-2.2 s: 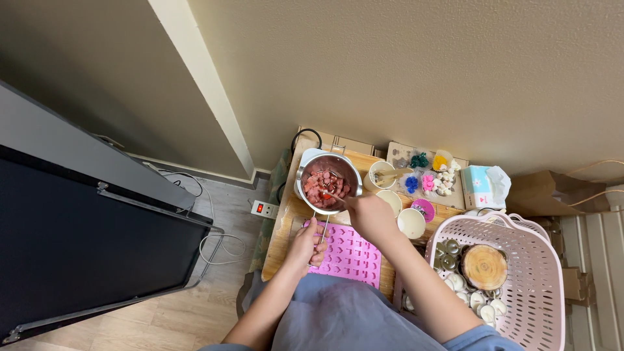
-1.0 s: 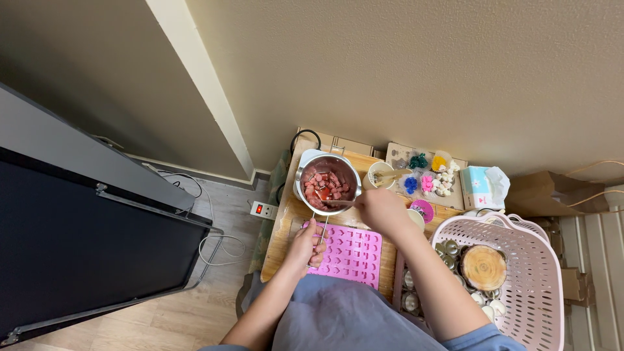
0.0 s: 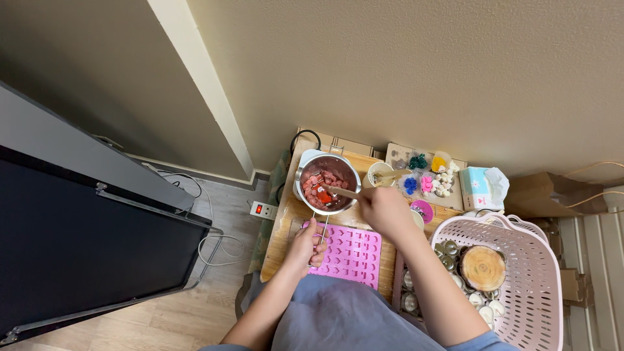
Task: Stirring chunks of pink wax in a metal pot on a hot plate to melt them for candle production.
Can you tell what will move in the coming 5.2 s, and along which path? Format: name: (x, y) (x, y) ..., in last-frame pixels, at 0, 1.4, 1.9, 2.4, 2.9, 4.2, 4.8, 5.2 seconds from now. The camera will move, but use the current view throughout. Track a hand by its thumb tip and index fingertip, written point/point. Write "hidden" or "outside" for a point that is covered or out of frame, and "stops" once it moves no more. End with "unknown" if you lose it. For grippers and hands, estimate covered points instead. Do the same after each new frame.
wooden stirring stick: (343, 192) (348, 199) (342, 201) (339, 201) (327, 194) (339, 182) (331, 198) (328, 198)
left hand: (312, 218)/(325, 236) (312, 219)/(326, 236) (313, 219)/(325, 236) (312, 218)/(325, 236) (306, 214)/(317, 232) (303, 210)/(311, 230) stops
right hand: (359, 201)/(360, 201) (368, 205)/(366, 203) (354, 204)/(357, 208) (352, 204)/(353, 205) (339, 196)/(341, 199) (347, 195)/(346, 190) (340, 207)/(339, 206) (340, 210)/(339, 211)

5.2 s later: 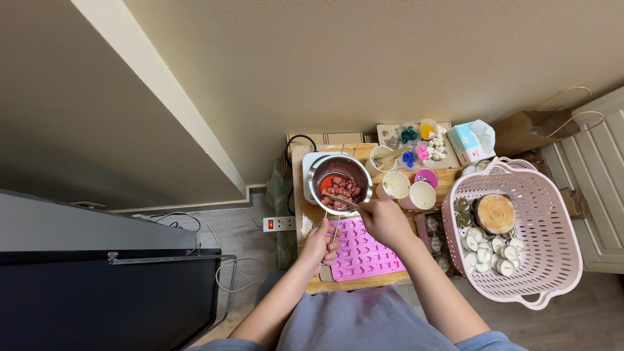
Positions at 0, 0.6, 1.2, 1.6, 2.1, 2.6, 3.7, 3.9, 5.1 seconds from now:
wooden stirring stick: (346, 202) (348, 204) (349, 202) (350, 203) (351, 197) (359, 199) (341, 196) (342, 194) (343, 202)
right hand: (361, 210)/(360, 211) (360, 211)/(359, 210) (364, 213)/(365, 213) (367, 216)/(367, 215) (368, 206)/(364, 203) (372, 203)/(370, 201) (355, 199)/(358, 200) (357, 196)/(361, 201) (357, 206)/(359, 209)

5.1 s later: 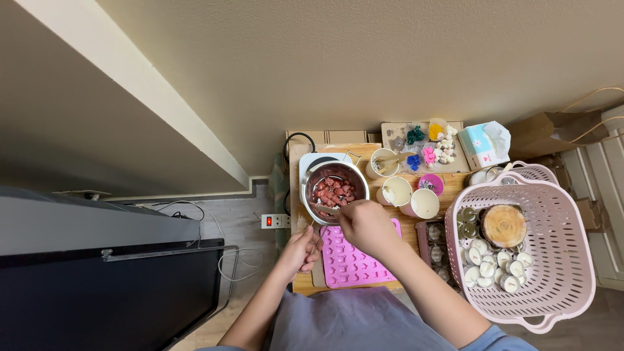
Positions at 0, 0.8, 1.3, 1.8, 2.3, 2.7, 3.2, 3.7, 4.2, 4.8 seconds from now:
wooden stirring stick: (328, 210) (332, 212) (334, 208) (340, 207) (334, 204) (334, 205) (339, 211) (345, 216) (339, 207) (343, 209)
right hand: (341, 215)/(344, 217) (345, 216)/(349, 219) (348, 219)/(354, 224) (354, 217)/(358, 221) (349, 215)/(354, 219) (357, 220)/(358, 220) (362, 217)/(359, 217) (365, 220)/(361, 218) (359, 219)/(357, 217) (358, 216)/(360, 216)

